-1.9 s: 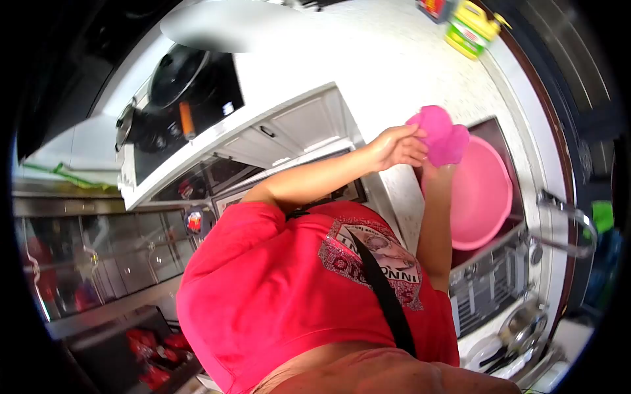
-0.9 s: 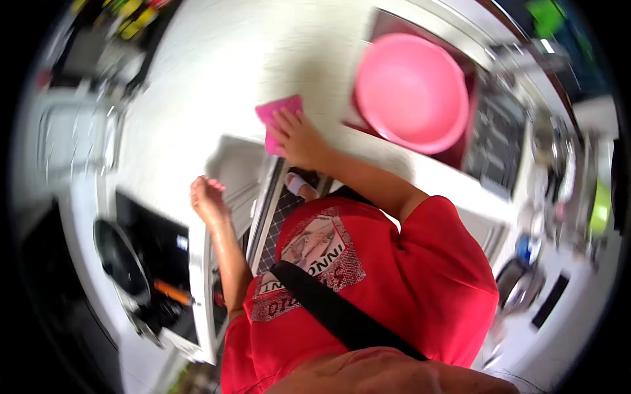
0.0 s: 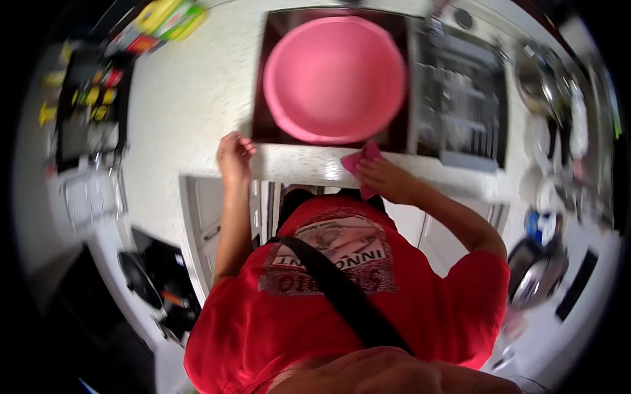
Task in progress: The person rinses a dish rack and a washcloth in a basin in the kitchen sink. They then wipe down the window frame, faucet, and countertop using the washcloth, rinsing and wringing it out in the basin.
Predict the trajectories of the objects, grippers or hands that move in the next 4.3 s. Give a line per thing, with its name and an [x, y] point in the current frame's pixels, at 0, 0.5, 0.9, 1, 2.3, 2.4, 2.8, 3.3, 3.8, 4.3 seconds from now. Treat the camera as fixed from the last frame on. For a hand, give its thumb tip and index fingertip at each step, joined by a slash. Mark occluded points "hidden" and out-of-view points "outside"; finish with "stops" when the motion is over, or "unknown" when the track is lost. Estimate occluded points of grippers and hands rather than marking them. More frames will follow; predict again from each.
pink washcloth: [362, 165] [218, 116] [173, 100] [175, 144] [178, 50] [202, 23] outside [249, 9] outside outside
yellow dish soap jug with pump: [172, 17] [172, 17] [172, 17] [172, 17] [150, 11] [152, 11] [175, 11] stops
left hand: [233, 134]/[237, 133] [175, 143]/[179, 142] [151, 142]/[155, 143] [145, 138]/[149, 139] [128, 9]/[127, 12] [131, 6]/[129, 10] [154, 6]/[151, 10] [144, 43]/[137, 38] [151, 90]/[150, 87] [156, 98]/[158, 100]
right hand: [376, 189]/[360, 174] [229, 129]/[208, 118] [171, 117]/[162, 101] [179, 155]/[170, 148] [175, 55]/[170, 42] [197, 31]/[195, 18] outside [246, 25]/[240, 21] outside outside

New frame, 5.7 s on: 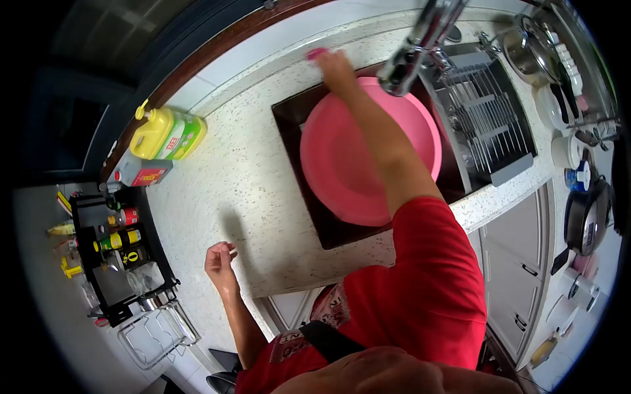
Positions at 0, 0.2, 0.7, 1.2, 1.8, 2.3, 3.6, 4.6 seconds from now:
pink washcloth: [317, 55] [416, 45] [469, 183] [408, 71] [322, 78] [332, 48] [311, 77] [313, 244]
left hand: [223, 246]/[226, 245] [242, 245]/[245, 244] [342, 207]/[343, 205] [292, 250]/[295, 249] [258, 242]/[263, 242] [256, 250]/[262, 250] [260, 254]/[265, 253] [280, 285]/[283, 282]
right hand: [324, 64]/[319, 61] [405, 60]/[411, 50] [469, 195]/[469, 183] [414, 64]/[416, 54] [319, 80]/[319, 79] [357, 39]/[353, 30] [320, 83]/[316, 80] [321, 249]/[317, 244]

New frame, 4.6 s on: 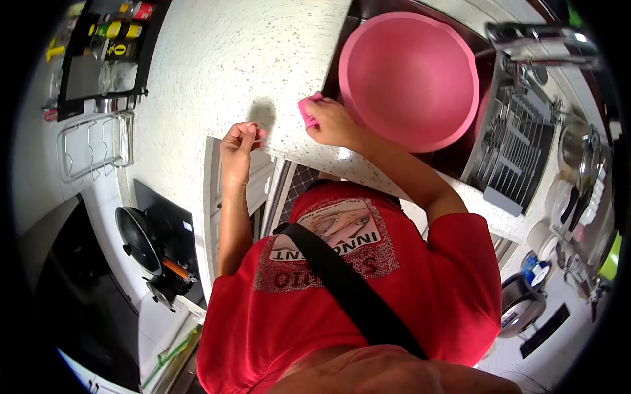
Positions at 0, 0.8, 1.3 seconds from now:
pink washcloth: [310, 110] [506, 129] [493, 100]
left hand: [252, 126]/[257, 126] [398, 149]/[394, 131] [371, 108]/[362, 103]
right hand: [313, 120]/[313, 113] [508, 139]/[512, 135] [496, 105]/[501, 102]

